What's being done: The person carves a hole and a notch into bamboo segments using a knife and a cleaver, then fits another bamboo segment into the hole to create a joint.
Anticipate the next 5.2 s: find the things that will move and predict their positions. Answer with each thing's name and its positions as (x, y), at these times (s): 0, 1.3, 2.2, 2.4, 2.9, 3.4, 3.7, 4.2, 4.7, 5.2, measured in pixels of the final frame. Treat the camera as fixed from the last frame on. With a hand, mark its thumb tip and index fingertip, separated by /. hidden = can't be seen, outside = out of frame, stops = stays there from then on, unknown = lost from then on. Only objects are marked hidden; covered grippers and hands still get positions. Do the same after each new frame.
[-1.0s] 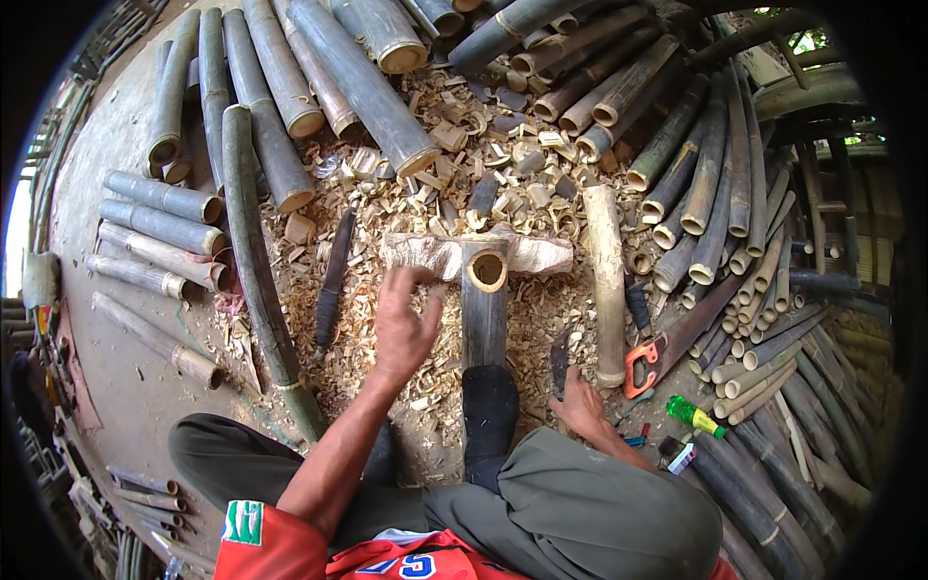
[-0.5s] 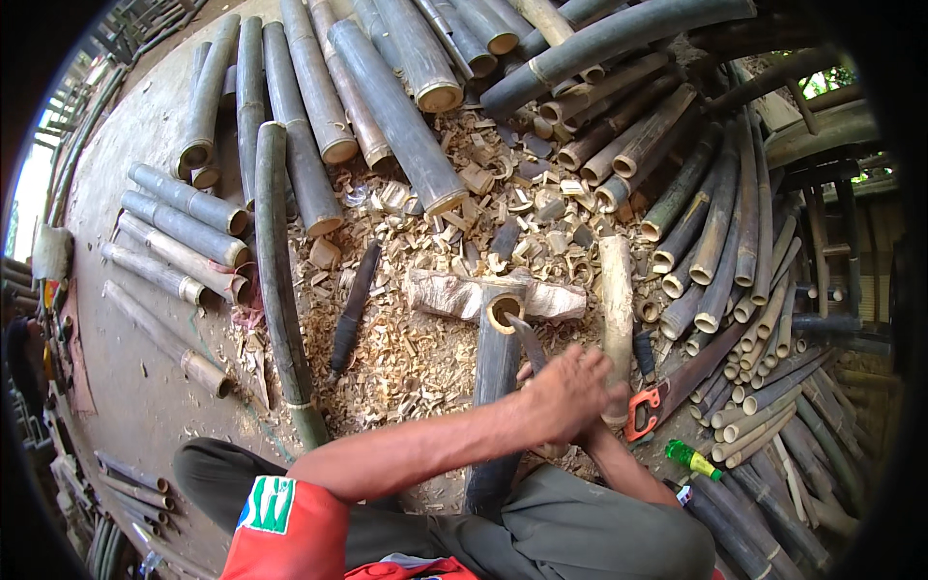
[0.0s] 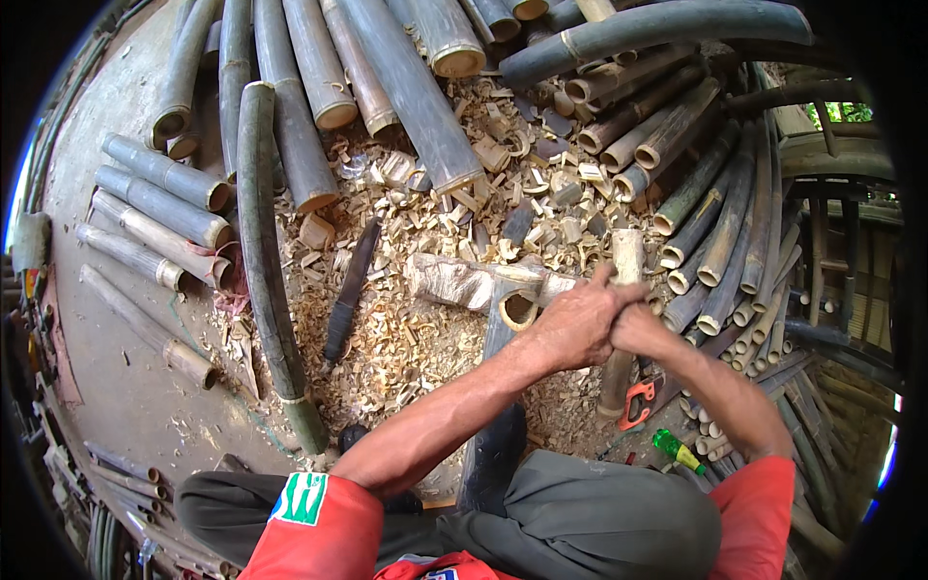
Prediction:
broad-bladed carving knife with black-wrapped wooden handle: (594, 319) (471, 407) (511, 403) (458, 381) (449, 375) (457, 352) (492, 327) (463, 362) (467, 381) (472, 322)
left hand: (602, 336)/(640, 289) (449, 452)/(433, 404) (518, 439)/(489, 410) (463, 423)/(436, 401) (435, 415)/(412, 392) (418, 378)/(408, 358) (460, 349)/(445, 336) (414, 390)/(405, 378) (469, 424)/(449, 400) (436, 324)/(431, 312)
right hand: (583, 327)/(577, 304) (516, 354)/(488, 367) (522, 354)/(512, 366) (477, 329)/(469, 344) (478, 329)/(461, 336) (491, 322)/(473, 322) (515, 308)/(506, 302) (493, 340)/(471, 350) (480, 339)/(471, 354) (496, 308)/(477, 306)

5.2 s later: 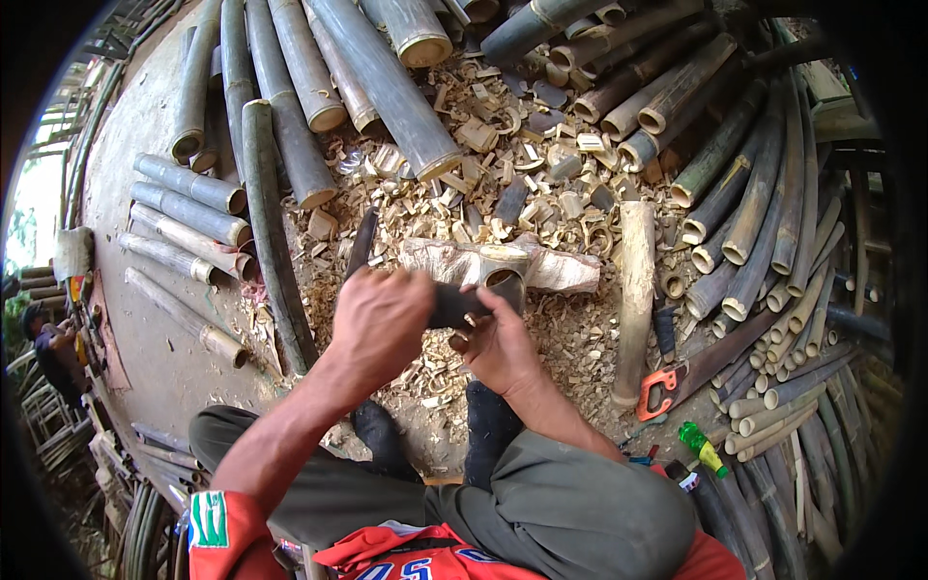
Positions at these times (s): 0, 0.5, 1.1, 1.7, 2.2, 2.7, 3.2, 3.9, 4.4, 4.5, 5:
broad-bladed carving knife with black-wrapped wooden handle: (454, 304) (486, 301) (583, 297) (599, 307) (568, 250) (554, 367) (573, 342) (522, 372) (449, 328) (434, 299) (503, 377)
left hand: (413, 307)/(407, 296) (450, 320)/(438, 319) (599, 304)/(645, 263) (603, 337)/(641, 299) (576, 278)/(537, 195) (547, 389)/(609, 336) (589, 353)/(594, 270) (537, 380)/(579, 314) (397, 321)/(394, 317) (386, 294)/(391, 280) (508, 416)/(493, 400)
right hand: (484, 290)/(465, 288) (504, 297)/(474, 297) (588, 296)/(593, 270) (602, 301)/(611, 287) (558, 260)/(555, 250) (545, 368)/(547, 343) (564, 355)/(555, 327) (501, 353)/(511, 313) (486, 312)/(452, 317) (485, 301)/(451, 304) (509, 324)/(507, 352)

